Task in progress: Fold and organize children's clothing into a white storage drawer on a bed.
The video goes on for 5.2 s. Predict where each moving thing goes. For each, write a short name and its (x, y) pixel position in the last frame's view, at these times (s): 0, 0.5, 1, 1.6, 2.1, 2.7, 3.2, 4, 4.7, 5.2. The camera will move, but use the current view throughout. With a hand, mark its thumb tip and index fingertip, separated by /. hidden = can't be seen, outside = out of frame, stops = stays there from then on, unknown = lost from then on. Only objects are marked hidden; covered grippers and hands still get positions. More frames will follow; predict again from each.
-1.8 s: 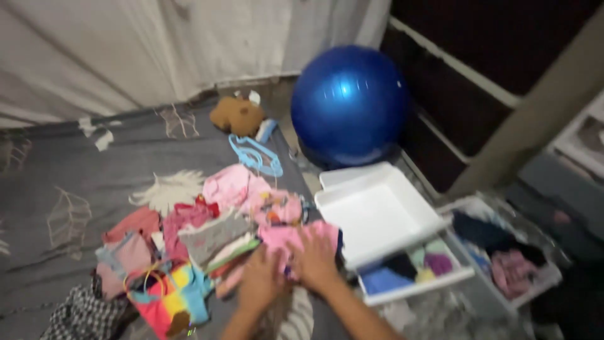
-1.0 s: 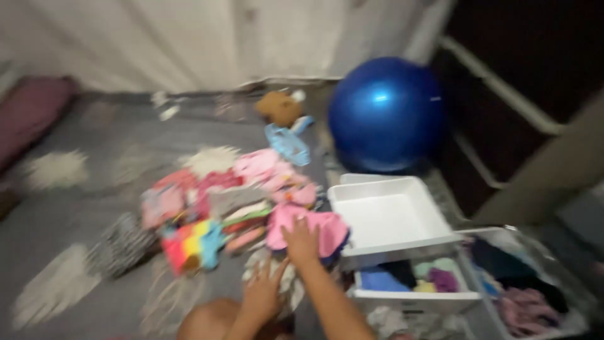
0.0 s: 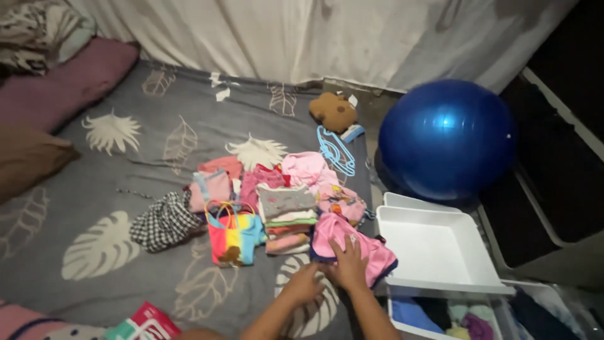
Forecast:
white plastic drawer: (439, 250) (439, 250) (464, 258) (321, 334) (319, 330) (322, 323) (317, 317) (309, 296) (280, 287) (279, 294)
left hand: (322, 286)/(320, 266) (323, 280)/(314, 263) (335, 284)/(336, 266) (237, 284)/(251, 276) (260, 307)/(262, 277) (272, 296)/(272, 266) (263, 300)/(266, 280) (264, 294)/(265, 267) (271, 294)/(272, 283) (273, 306)/(274, 298)
right hand: (321, 271)/(330, 241) (382, 267)/(375, 252) (429, 295)/(433, 283) outside (357, 273)/(361, 265) (352, 279)/(351, 272) (352, 283)/(354, 275) (322, 245)/(322, 234) (282, 215)/(281, 206) (291, 219)/(284, 202)

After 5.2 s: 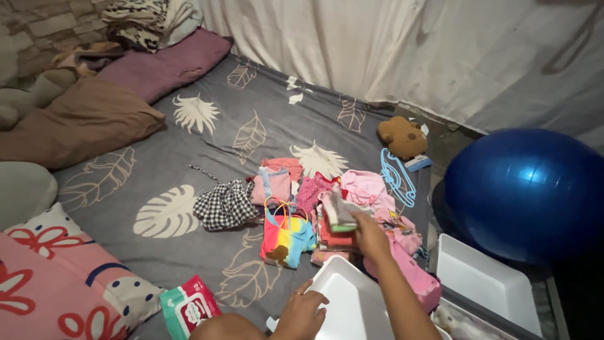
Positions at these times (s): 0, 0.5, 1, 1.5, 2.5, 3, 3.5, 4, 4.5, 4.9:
white plastic drawer: (347, 304) (354, 312) outside stops
gray-topped folded clothes stack: (342, 212) (346, 208) (343, 327) (347, 337) (337, 314) stops
pink patterned folded clothes bundle: (335, 243) (335, 243) (335, 243) (335, 243) (335, 243) (338, 227) (336, 227) (346, 215) (335, 319) (337, 328)
left hand: (322, 313)/(325, 305) (321, 302)/(320, 295) (333, 310)/(335, 290) (329, 313)/(331, 285) outside/(337, 318) (332, 315)/(331, 315) (330, 317)/(332, 314) outside/(332, 327) (326, 316)/(327, 304) (328, 311)/(333, 298)
right hand: (355, 231)/(352, 212) (358, 230)/(360, 208) (357, 325)/(352, 313) (350, 339)/(346, 320) (349, 263)/(348, 252) (343, 241)/(335, 222) (345, 252)/(337, 227) (364, 227)/(361, 218) outside (364, 335)/(364, 316)

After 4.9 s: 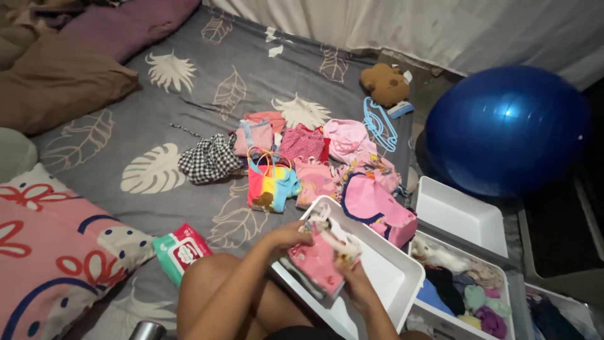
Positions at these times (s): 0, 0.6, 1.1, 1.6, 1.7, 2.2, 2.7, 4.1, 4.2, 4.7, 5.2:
pink patterned folded clothes bundle: (321, 257) (314, 267) (313, 263) (306, 267) stops
salmon pink top: (316, 180) (316, 180) (316, 180) (316, 180) (316, 180) (313, 172) (320, 178) (327, 227) (328, 225) (315, 231) (315, 231)
white camisole: hidden hidden hidden hidden hidden (299, 183) (299, 183) (299, 183) (299, 183) (306, 180) (308, 175)
left hand: (311, 242)/(316, 232) (320, 289)/(318, 245) (313, 297)/(321, 249) (323, 285)/(318, 252) (318, 266)/(316, 252) (319, 269)/(316, 257) (319, 267)/(316, 259) (326, 261)/(314, 254) (322, 260)/(316, 245) (331, 278)/(324, 249) (327, 274)/(322, 251)
right hand: (342, 258)/(344, 244) (328, 269)/(333, 263) (321, 273)/(324, 259) (325, 200)/(329, 196) (313, 191)/(314, 186) (318, 179)/(320, 171) (316, 198)/(316, 184) (319, 245)/(311, 231) (320, 246)/(311, 231) (315, 197)/(312, 192) (314, 194)/(312, 187)

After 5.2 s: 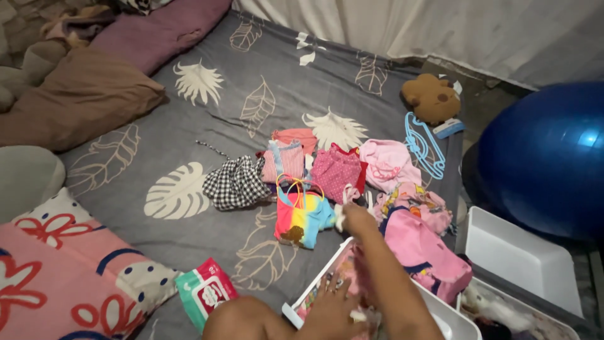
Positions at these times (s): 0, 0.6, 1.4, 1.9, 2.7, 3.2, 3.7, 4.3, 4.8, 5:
white camisole: (347, 213) (373, 287) (368, 275) (367, 288) (367, 288) hidden hidden hidden hidden hidden
pink floral camisole: hidden (363, 225) (363, 225) (365, 223) (384, 283) (363, 273) (364, 285) (374, 299) (383, 302) (397, 294)
left hand: (364, 327)/(358, 296) (348, 260)/(368, 276) (354, 239)/(352, 226) (356, 235)/(339, 222) (349, 278)/(353, 251) (363, 303)/(358, 277) (355, 294)/(345, 274) (366, 301)/(358, 269) (367, 302)/(373, 280) (367, 302)/(373, 279)
right hand: (347, 224)/(345, 215) (357, 303)/(367, 279) (346, 303)/(350, 281) (340, 292)/(345, 280) (411, 283)/(412, 278) (352, 262)/(351, 256) (361, 258)/(359, 250) (379, 298)/(382, 283) (406, 293)/(402, 283) (434, 268)/(432, 258)

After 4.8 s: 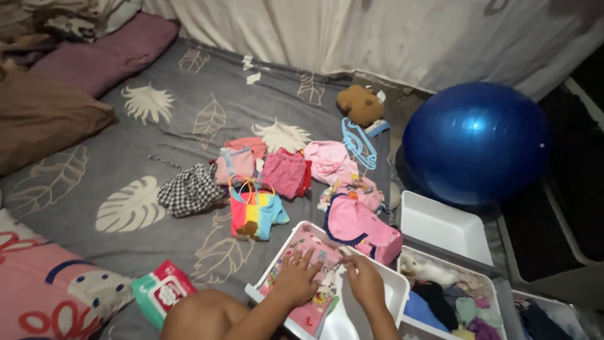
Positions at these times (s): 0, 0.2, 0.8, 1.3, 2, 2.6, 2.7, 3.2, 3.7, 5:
pink garment with navy trim: (362, 229) (362, 229) (367, 213) (356, 245) (361, 275) (362, 291) (363, 290) (362, 297) (366, 292) (358, 288)
dark striped top: hidden hidden (381, 221) (381, 221) (381, 221) (381, 221) (381, 221) (381, 221) (381, 221) (360, 224)
left hand: (317, 281)/(321, 261) (317, 280)/(320, 260) (315, 281)/(320, 261) (327, 239)/(339, 245) (320, 243)/(337, 247) (349, 272)/(346, 280) (351, 272)/(340, 276) (357, 284)/(356, 278) (348, 305)/(357, 286) (321, 269)/(317, 267)
right hand: (348, 265)/(345, 259) (371, 242)/(369, 235) (362, 231)/(362, 220) (354, 279)/(350, 258) (380, 282)/(377, 273) (367, 283)/(378, 284) (372, 282)/(383, 280) (367, 296)/(370, 276) (373, 283)/(371, 268) (364, 243)/(367, 228)

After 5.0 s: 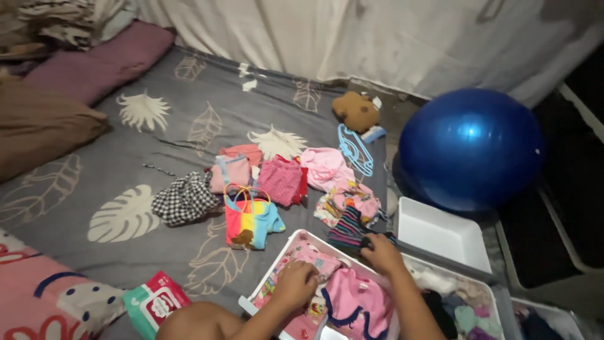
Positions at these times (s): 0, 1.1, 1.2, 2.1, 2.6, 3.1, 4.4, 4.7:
dark striped top: (357, 232) (310, 209) stops
lime-green-topped clothes stack: hidden (360, 243) (360, 242) (359, 241) (360, 242) (360, 244) (360, 290) (364, 316)
left hand: (318, 278)/(314, 276) (295, 284)/(295, 270) (294, 283)/(295, 269) (292, 285)/(293, 271) (294, 284)/(294, 270) (293, 283)/(294, 268) (334, 286)/(353, 283) (343, 317)/(343, 281)
right hand: (362, 251)/(364, 236) (361, 265)/(354, 244) (357, 264)/(353, 242) (353, 259)/(355, 241) (354, 255)/(352, 237) (346, 255)/(353, 241) (379, 293)/(390, 256) (370, 324)/(380, 292)

